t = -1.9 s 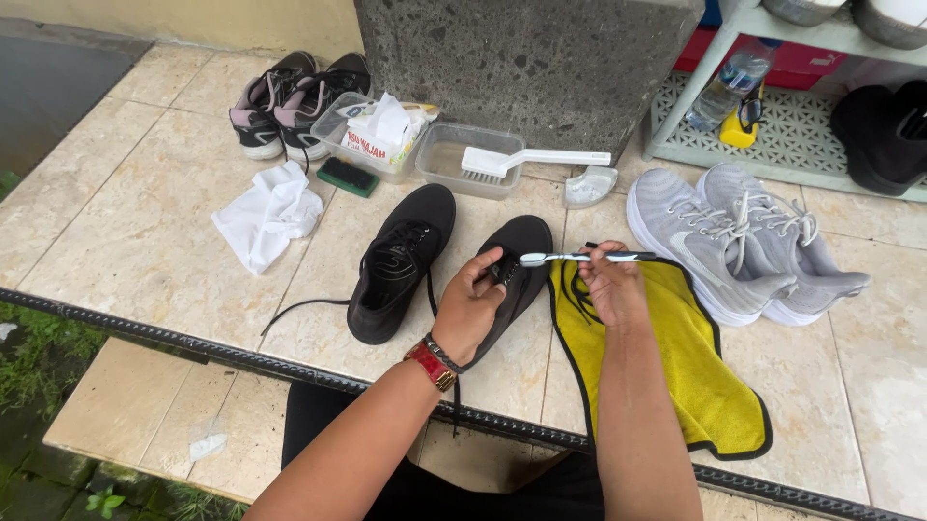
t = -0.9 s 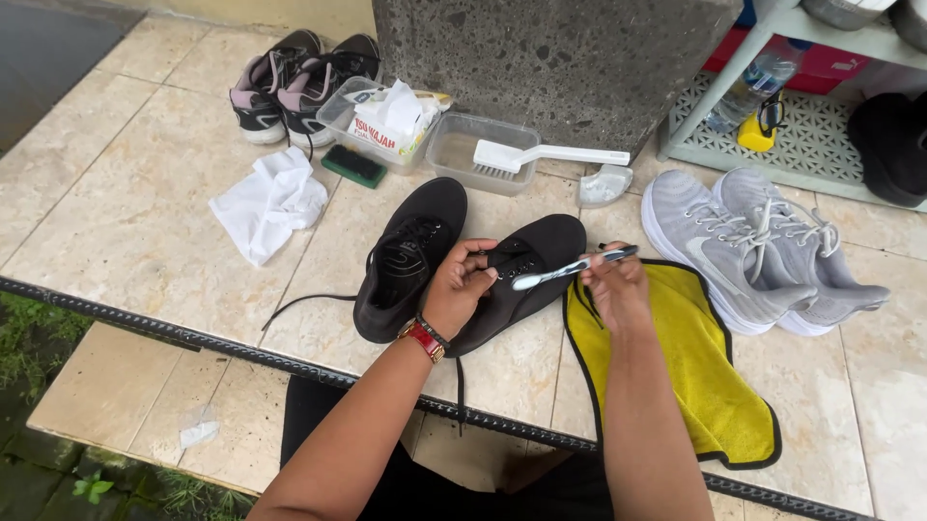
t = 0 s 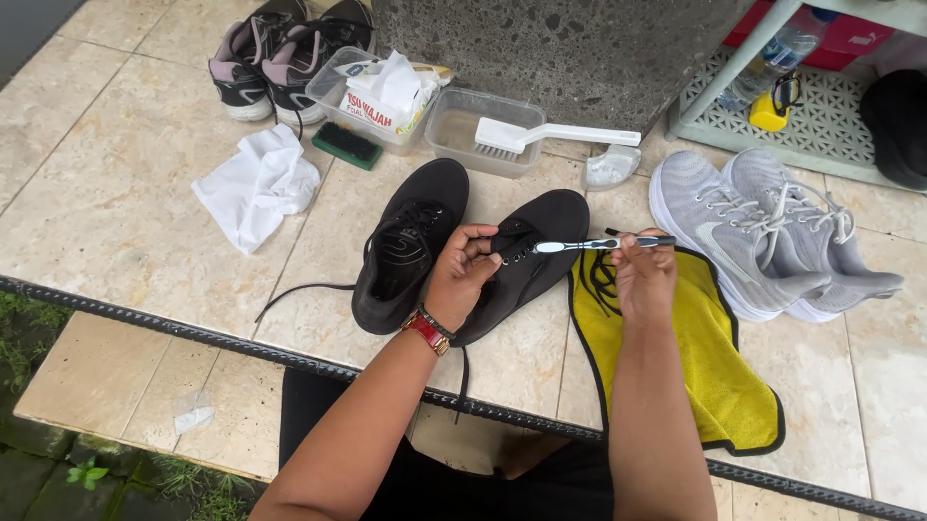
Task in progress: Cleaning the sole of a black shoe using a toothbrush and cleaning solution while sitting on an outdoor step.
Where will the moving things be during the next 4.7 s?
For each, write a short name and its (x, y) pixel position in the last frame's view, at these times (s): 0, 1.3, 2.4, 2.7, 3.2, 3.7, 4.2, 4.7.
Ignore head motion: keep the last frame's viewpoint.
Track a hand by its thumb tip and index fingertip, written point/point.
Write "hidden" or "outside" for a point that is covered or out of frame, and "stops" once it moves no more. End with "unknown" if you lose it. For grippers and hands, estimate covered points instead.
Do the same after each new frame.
white and dark toothbrush: (604, 245) (589, 252) (578, 260) (583, 262) (567, 273) (587, 257) (580, 258) (585, 253)
left hand: (497, 258)/(493, 230) (502, 262)/(492, 223) (497, 255)/(493, 222) (501, 256)/(495, 222) (517, 266)/(500, 226) (506, 257)/(495, 224) stops
right hand: (630, 241)/(644, 236) (614, 243)/(624, 235) (604, 247)/(612, 240) (608, 247)/(616, 240) (583, 258)/(593, 249) (613, 245)/(620, 237) (608, 243)/(614, 235) (614, 239)/(620, 235)

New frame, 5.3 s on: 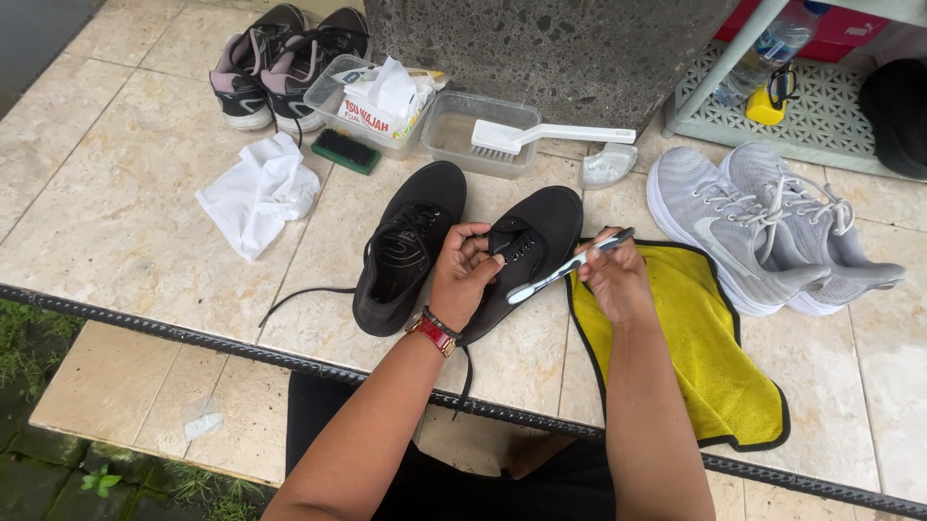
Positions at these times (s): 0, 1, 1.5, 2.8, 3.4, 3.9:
white and dark toothbrush: (572, 265) (601, 249) (579, 261) (594, 264) (600, 260) (580, 268)
left hand: (500, 259)/(487, 229) (503, 307)/(513, 250) (509, 317)/(525, 257) (504, 308)/(537, 271) stops
right hand: (592, 249)/(601, 242) (628, 236)/(635, 235) (602, 249)/(610, 234) (614, 250)/(626, 237) (624, 247)/(636, 236) (596, 256)/(607, 243)

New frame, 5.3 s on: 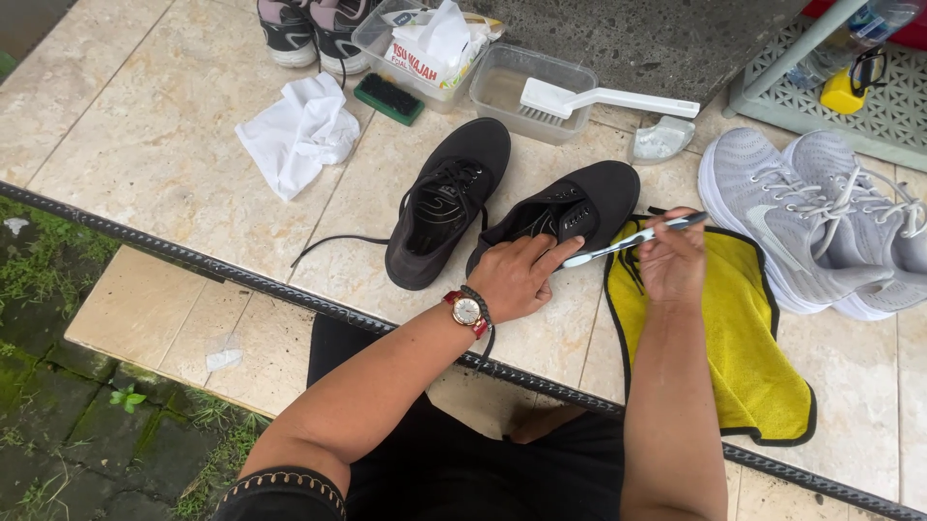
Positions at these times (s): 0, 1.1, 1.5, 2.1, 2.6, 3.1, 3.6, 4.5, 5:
white and dark toothbrush: (636, 239) (630, 239) (618, 242) (654, 235) (627, 230) (635, 237) (615, 239) (610, 240) (627, 229)
left hand: (540, 276)/(579, 241) (540, 277)/(582, 244) (541, 278)/(583, 243) (530, 270)/(549, 226) (529, 262)/(544, 227) (526, 264)/(543, 227) (531, 255)/(545, 214) (541, 236)/(531, 203) (539, 236)/(529, 204)
right hand: (660, 226)/(674, 215) (652, 227)/(663, 215) (635, 229)/(649, 216) (686, 224)/(696, 217) (656, 221)/(666, 213) (663, 224)/(671, 215) (639, 227)/(648, 220) (637, 228)/(646, 216) (657, 219)/(665, 209)

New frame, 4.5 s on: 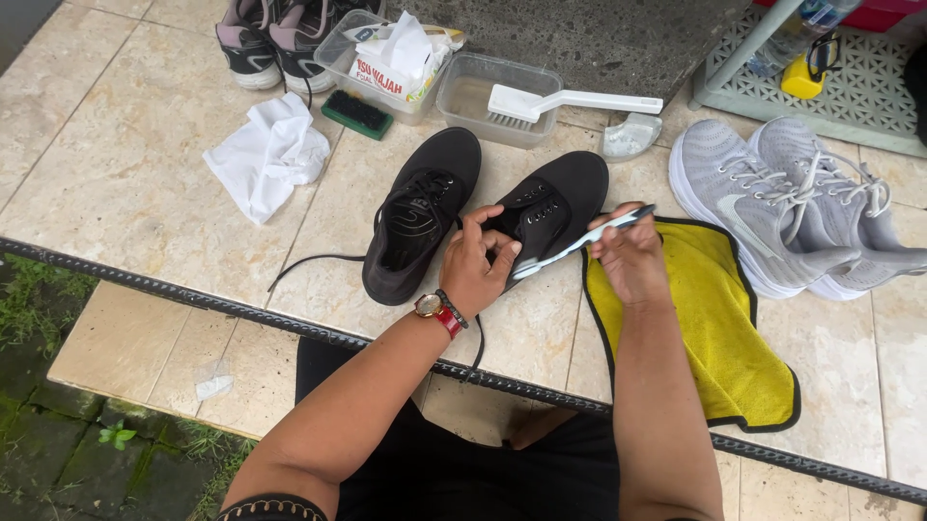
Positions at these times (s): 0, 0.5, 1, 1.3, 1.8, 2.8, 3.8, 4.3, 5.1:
white and dark toothbrush: (584, 242) (600, 230) (579, 240) (580, 241) (616, 234) (596, 237) (630, 224) (636, 221) (615, 229)
left hand: (513, 243)/(500, 211) (511, 244)/(499, 213) (512, 244)/(501, 215) (514, 247)/(503, 217) (518, 258)/(519, 217) (513, 249)/(513, 223) (509, 248)/(511, 232) stops
right hand: (609, 228)/(617, 216) (628, 218)/(635, 207) (604, 226)/(611, 214) (602, 229)/(611, 215) (644, 221)/(654, 212) (623, 220)/(630, 209) (661, 210)/(671, 204) (672, 210)/(681, 203) (644, 212)/(655, 204)

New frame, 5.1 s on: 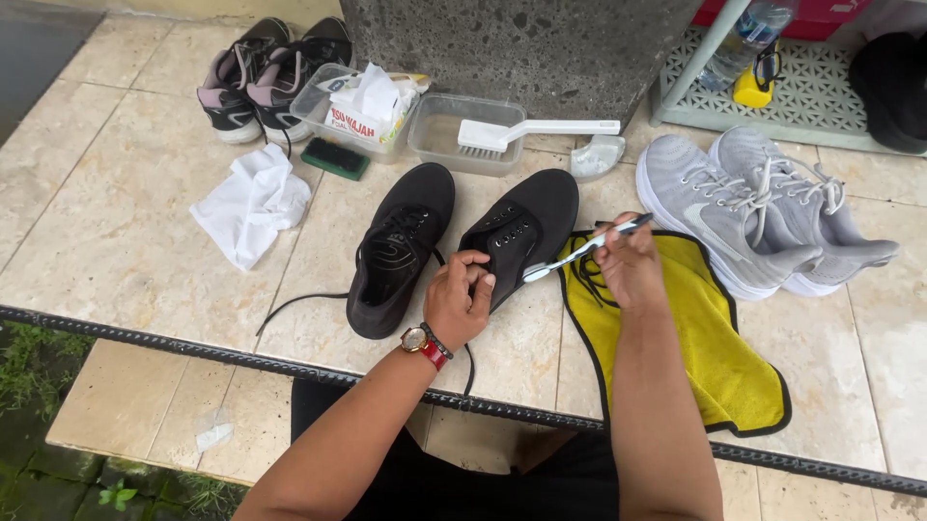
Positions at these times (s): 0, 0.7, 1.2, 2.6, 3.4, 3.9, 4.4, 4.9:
white and dark toothbrush: (588, 247) (580, 253) (566, 253) (571, 252) (578, 242) (554, 257) (569, 244) (564, 249)
left hand: (485, 275)/(483, 262) (487, 276)/(483, 263) (473, 282)/(469, 263) (505, 320)/(481, 309) (457, 266)/(453, 291) (449, 262)/(464, 279) (451, 264)/(460, 287) (451, 266)/(458, 289)
right hand: (613, 229)/(623, 221) (602, 233)/(609, 226) (589, 237)/(596, 228) (598, 233)/(601, 227) (610, 227)/(615, 224) (579, 241)/(587, 236) (602, 230)/(608, 230) (597, 233)/(604, 232)

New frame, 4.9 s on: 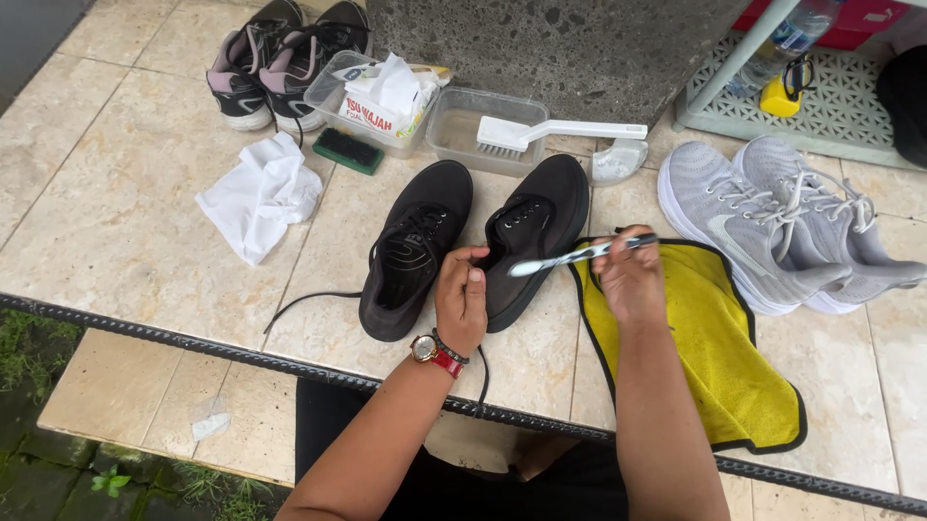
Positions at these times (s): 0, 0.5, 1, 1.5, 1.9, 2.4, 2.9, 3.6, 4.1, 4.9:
white and dark toothbrush: (584, 255) (579, 263) (593, 251) (605, 243) (574, 270) (626, 236) (666, 220) (650, 209) (661, 214) (653, 218)
black shoe without laces: (530, 239) (532, 240) (529, 236) (530, 232) (529, 232) (532, 232) (542, 248) (560, 236) (566, 254) (569, 261)
left hand: (472, 269)/(477, 293) (478, 270)/(483, 297) (478, 267)/(478, 295) (479, 266)/(483, 293) (476, 265)/(481, 291) (475, 267)/(481, 290) (505, 284)/(489, 296) (525, 290)/(538, 284) (550, 320)/(520, 243) (557, 276)/(558, 229)
right hand: (619, 239)/(626, 239) (611, 248)/(617, 245) (629, 237)/(631, 234) (647, 231)/(649, 231) (606, 249)/(609, 248) (673, 231)/(672, 233) (699, 230)/(696, 230) (684, 227)/(677, 215) (702, 228)/(693, 223) (687, 228)/(681, 226)

